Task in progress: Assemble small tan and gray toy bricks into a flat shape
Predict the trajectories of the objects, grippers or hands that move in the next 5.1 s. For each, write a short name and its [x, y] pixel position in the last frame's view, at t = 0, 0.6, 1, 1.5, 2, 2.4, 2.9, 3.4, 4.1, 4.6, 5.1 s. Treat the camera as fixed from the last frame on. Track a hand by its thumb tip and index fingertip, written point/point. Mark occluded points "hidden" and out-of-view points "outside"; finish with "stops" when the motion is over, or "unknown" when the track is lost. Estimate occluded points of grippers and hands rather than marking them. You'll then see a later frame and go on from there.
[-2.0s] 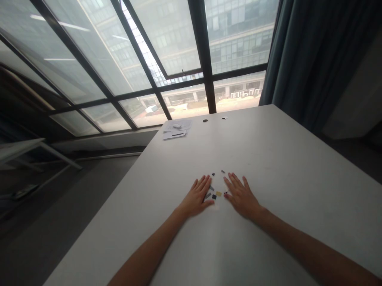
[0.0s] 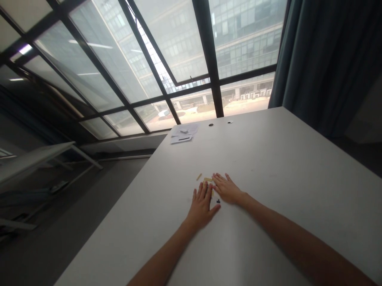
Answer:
pile of small toy bricks: [210, 189] [198, 185] [200, 186] [198, 189] [200, 188] stops
left hand: [218, 206]/[211, 185] [193, 176]/[192, 167] [220, 208]/[223, 191] [224, 193]/[224, 178] [221, 197]/[216, 182] [207, 188]/[204, 175] [237, 180]/[233, 170] unknown
right hand: [215, 186]/[212, 177] [200, 189]/[203, 177] [230, 172]/[229, 166] [248, 171]/[246, 165] [255, 174]/[252, 168] [255, 174]/[253, 168] [259, 173]/[256, 167] [258, 175]/[255, 169] [255, 181]/[255, 172] stops

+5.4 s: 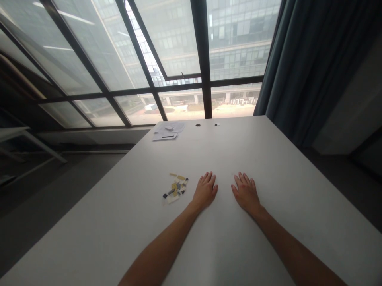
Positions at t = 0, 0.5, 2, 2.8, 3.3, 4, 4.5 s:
wide tan brick: [181, 177] [181, 177] [181, 177] [183, 178] [201, 171] [223, 183] [226, 183]
left hand: [216, 186]/[216, 175] [217, 186]/[216, 175] [180, 175]/[182, 172] [183, 178]/[182, 178] [201, 171]/[199, 171] [224, 183]/[222, 183] [222, 189]/[224, 175]
right hand: [234, 185]/[234, 176] [234, 185]/[235, 176] [234, 185]/[235, 176] [234, 185]/[235, 176] [234, 184]/[234, 175] [222, 188]/[225, 181] [227, 188]/[227, 179]

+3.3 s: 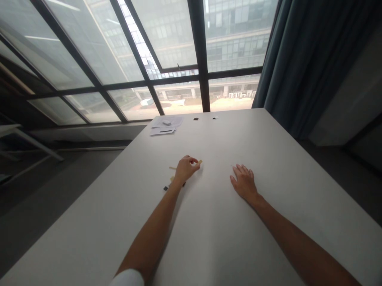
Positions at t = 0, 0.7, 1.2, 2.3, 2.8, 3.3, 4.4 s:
wide tan brick: [199, 163] [222, 174] [224, 174] [222, 176] stops
left hand: [200, 163]/[198, 163] [222, 175]/[220, 175] [221, 180]/[222, 166] [221, 183]/[221, 173] stops
right hand: [232, 175]/[232, 167] [221, 179]/[224, 173] [226, 179]/[225, 170] [225, 182]/[223, 172] stops

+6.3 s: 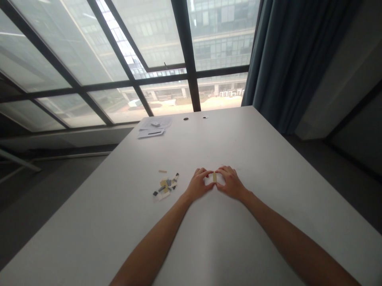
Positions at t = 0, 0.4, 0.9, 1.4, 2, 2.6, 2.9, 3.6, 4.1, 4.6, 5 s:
wide tan brick: [214, 177] [216, 177] [215, 176] [216, 177] [226, 171] stops
right hand: [217, 182]/[215, 174] [217, 181]/[217, 174] [217, 181]/[216, 173] [217, 181]/[216, 174] [227, 172]/[226, 166] [227, 171]/[227, 167] [227, 170]/[227, 167] [227, 170]/[227, 167] [227, 170]/[227, 167] [227, 170]/[227, 167] [232, 166]/[231, 159]

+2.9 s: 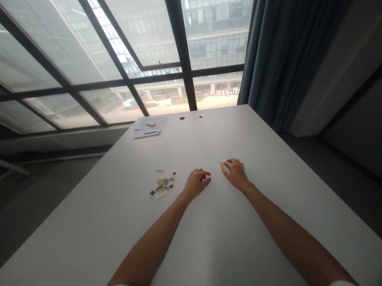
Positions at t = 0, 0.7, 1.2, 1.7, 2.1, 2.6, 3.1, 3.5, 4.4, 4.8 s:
right hand: [223, 168]/[223, 165] [223, 168]/[223, 165] [223, 168]/[223, 165] [223, 168]/[223, 165] [228, 164]/[227, 157] [213, 187]/[215, 190] stops

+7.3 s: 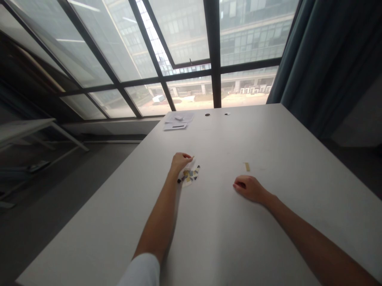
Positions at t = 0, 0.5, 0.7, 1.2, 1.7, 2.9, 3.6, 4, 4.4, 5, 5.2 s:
narrow tan brick: [193, 158] [224, 163] [233, 168] [237, 173] stops
left hand: [192, 159]/[190, 159] [226, 165]/[223, 165] [234, 170]/[231, 170] [237, 173]/[235, 174] [234, 179]/[235, 167] [234, 181]/[235, 170] stops
right hand: [235, 185]/[238, 189] [236, 179]/[234, 175] [235, 178]/[235, 167] [234, 178]/[235, 169] stops

